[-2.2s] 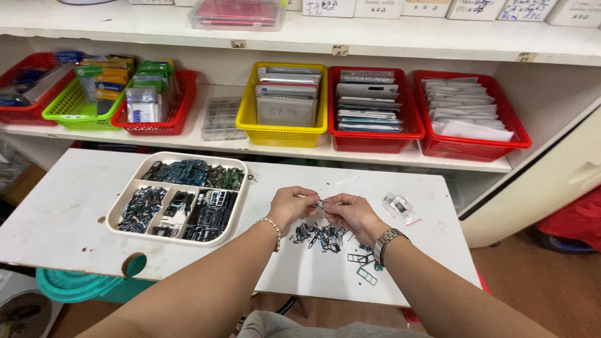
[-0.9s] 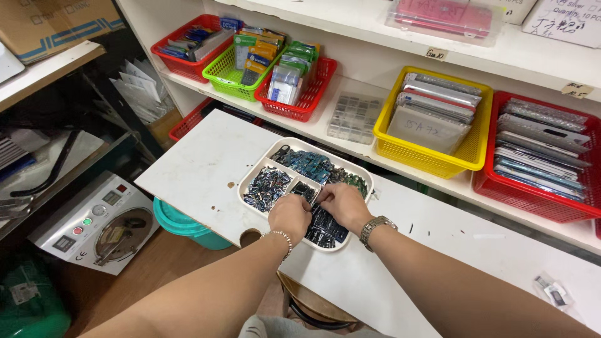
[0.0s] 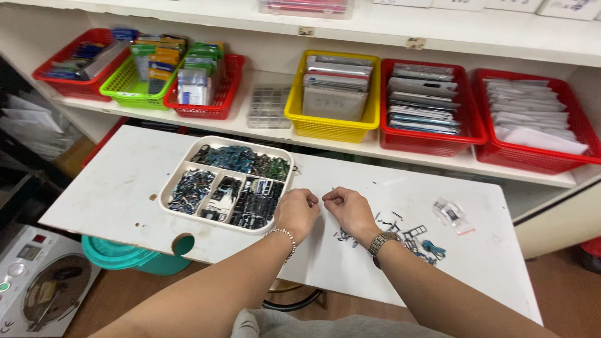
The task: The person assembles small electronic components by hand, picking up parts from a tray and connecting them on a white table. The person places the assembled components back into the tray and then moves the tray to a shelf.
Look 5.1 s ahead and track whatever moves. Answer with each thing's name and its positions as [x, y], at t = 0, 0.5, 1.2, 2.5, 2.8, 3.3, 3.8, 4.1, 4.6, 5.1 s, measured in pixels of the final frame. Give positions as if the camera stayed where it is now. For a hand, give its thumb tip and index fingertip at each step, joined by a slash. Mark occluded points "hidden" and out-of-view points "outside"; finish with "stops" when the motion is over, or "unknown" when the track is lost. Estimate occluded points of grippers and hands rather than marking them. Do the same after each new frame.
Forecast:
bunch of black and silver SIM trays: hidden [409, 232] [386, 220] [372, 204] [366, 199] [327, 195] [258, 196] [257, 198] [257, 198] hidden
left hand: [317, 207]/[315, 205] [375, 229]/[375, 228] [382, 216]/[382, 217] [366, 202]/[366, 201] [361, 205]/[360, 200] [329, 202]/[324, 198] [254, 214]/[249, 203] [250, 214]/[254, 210] [253, 213]/[255, 205] [301, 203]/[302, 196]
right hand: [327, 203]/[326, 200] [414, 235]/[413, 224] [391, 224]/[391, 223] [382, 197]/[375, 197] [379, 198]/[371, 193] [333, 191]/[331, 194] [275, 189]/[273, 187] [267, 196]/[266, 192] [267, 196]/[269, 194] [310, 197]/[313, 196]

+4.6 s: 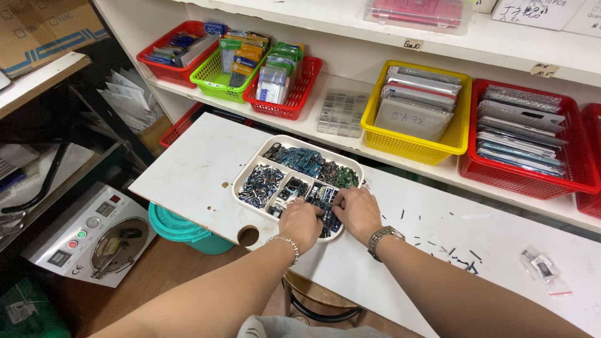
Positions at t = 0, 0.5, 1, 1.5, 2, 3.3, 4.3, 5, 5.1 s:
bunch of dark SIM trays: hidden hidden [475, 273] [437, 251] [319, 209] [326, 194] [331, 193] stops
left hand: [319, 223]/[321, 215] [373, 224]/[374, 217] [465, 278]/[465, 273] [432, 248]/[430, 244] [313, 216]/[312, 212] [320, 186]/[320, 193] [328, 187]/[328, 192] [334, 184]/[333, 188] [336, 185]/[336, 189]
right hand: [336, 209]/[338, 207] [381, 219]/[382, 218] [486, 277]/[484, 273] [445, 251]/[443, 247] [343, 218]/[337, 214] [331, 192]/[333, 189] [344, 190]/[344, 187] [373, 188]/[374, 186] [370, 187]/[371, 184]

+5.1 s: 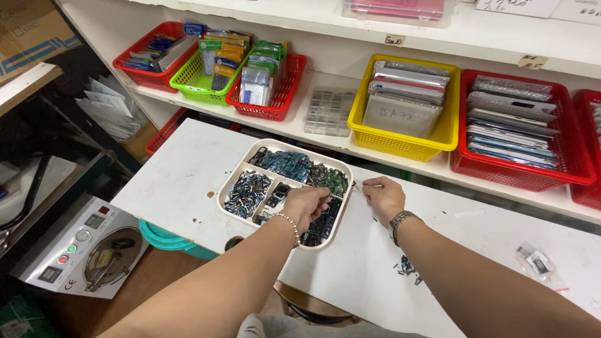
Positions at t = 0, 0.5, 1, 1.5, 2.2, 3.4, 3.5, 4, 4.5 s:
bunch of dark SIM trays: [325, 199] [323, 204] [310, 215] hidden hidden hidden hidden hidden hidden
silver SIM tray: hidden hidden hidden hidden [464, 271] [477, 270] [475, 268] [443, 256] [373, 236]
left hand: [328, 190]/[328, 194] [326, 197]/[325, 198] [307, 223]/[305, 225] [365, 222]/[360, 223] [460, 275]/[454, 276] [458, 263]/[456, 262] [460, 261]/[458, 260] [439, 255]/[430, 241] [370, 234]/[368, 230]
right hand: [364, 189]/[365, 187] [359, 186]/[370, 182] [321, 210]/[318, 206] [379, 218]/[378, 215] [477, 291]/[489, 291] [494, 272]/[483, 266] [494, 266]/[482, 264] [457, 250]/[445, 247] [378, 227]/[374, 226]

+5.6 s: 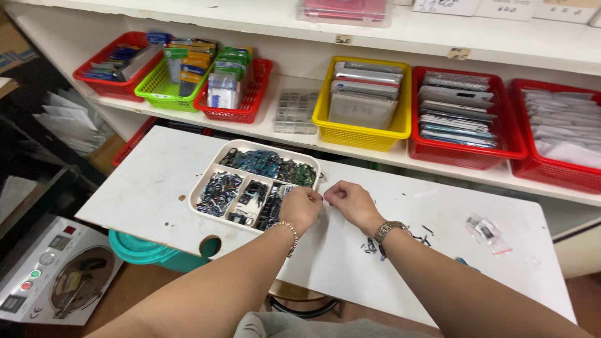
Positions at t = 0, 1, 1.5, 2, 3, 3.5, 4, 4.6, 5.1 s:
black SIM tray frame: [455, 286] [455, 286] [455, 286] [456, 286] [413, 226] [379, 215] [320, 206] [272, 195] [284, 190]
left hand: [319, 202]/[319, 200] [414, 249]/[414, 248] [388, 236]/[387, 236] [411, 237]/[410, 236] [393, 215]/[394, 213] [362, 205]/[362, 205] [316, 209]/[316, 213] [270, 209]/[267, 198] [284, 202]/[280, 194]
right hand: [327, 197]/[328, 197] [435, 272]/[438, 265] [431, 234]/[428, 234] [446, 285]/[449, 274] [411, 224]/[409, 226] [384, 213]/[378, 210] [328, 201]/[326, 196] [287, 200]/[286, 194] [295, 187]/[298, 186]

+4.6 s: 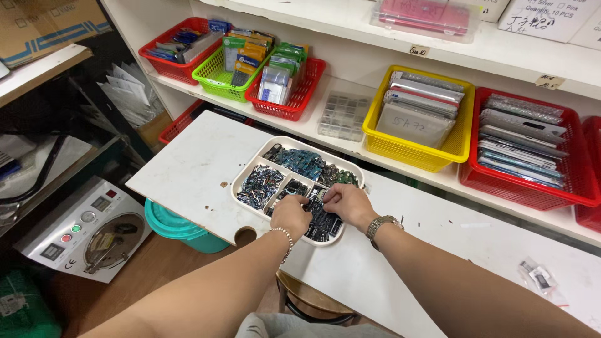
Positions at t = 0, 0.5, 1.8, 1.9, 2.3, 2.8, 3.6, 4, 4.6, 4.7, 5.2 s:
black SIM tray frame: [315, 202] [327, 200] hidden hidden hidden hidden hidden hidden hidden hidden hidden
dark SIM tray frame: hidden hidden [441, 258] [424, 245] [358, 226] [323, 201] hidden hidden hidden hidden hidden
bunch of teal phone parts: hidden hidden [499, 337] [499, 337] hidden hidden hidden [507, 307] [538, 303] [545, 305] [532, 297]
left hand: [307, 215]/[305, 202] [323, 211]/[320, 202] [429, 261]/[423, 259] [418, 248]/[416, 250] [353, 226]/[351, 227] [308, 214]/[314, 204] [413, 253]/[416, 248] [470, 301]/[470, 298] [497, 330]/[485, 310] [493, 326]/[486, 308] [498, 298]/[494, 292]
right hand: [326, 209]/[325, 203] [337, 198]/[340, 198] [444, 261]/[444, 258] [432, 251]/[432, 244] [364, 220]/[363, 219] [329, 212]/[331, 207] [437, 249]/[436, 250] [502, 312]/[506, 304] [521, 310]/[526, 307] [525, 311]/[527, 311] [524, 302]/[523, 304]

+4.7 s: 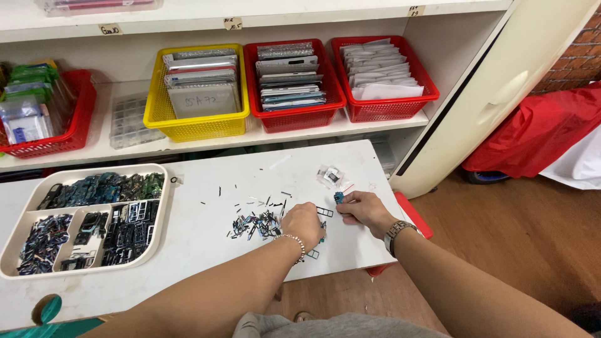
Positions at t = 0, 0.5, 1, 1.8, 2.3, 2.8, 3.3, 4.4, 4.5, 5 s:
bunch of teal phone parts: [339, 197] [329, 197] [266, 194] [130, 194] [100, 188] [100, 180] hidden hidden hidden hidden
black SIM tray: [325, 212] [325, 212] [325, 212] [325, 212] [325, 212] [325, 212] [325, 212] [323, 211] [323, 211] [272, 191]
small blue phone part: [309, 229] [309, 229] [309, 229] [309, 229] [309, 229] [309, 229] [309, 229] [312, 225] [312, 222] [266, 194]
left hand: [321, 234]/[314, 223] [321, 210]/[320, 207] [265, 199]/[264, 195] [137, 202]/[136, 195] [101, 194]/[100, 190] [108, 190]/[107, 186] [190, 192]/[192, 191] [301, 224]/[305, 219] [302, 224]/[304, 219] [269, 200]/[267, 197]
right hand: [338, 208]/[341, 207] [331, 203]/[332, 205] [271, 201]/[269, 199] [143, 202]/[148, 197] [116, 196]/[126, 184] [119, 194]/[126, 185] [196, 187]/[200, 186] [328, 217]/[334, 211] [327, 216]/[333, 211] [275, 197]/[276, 199]

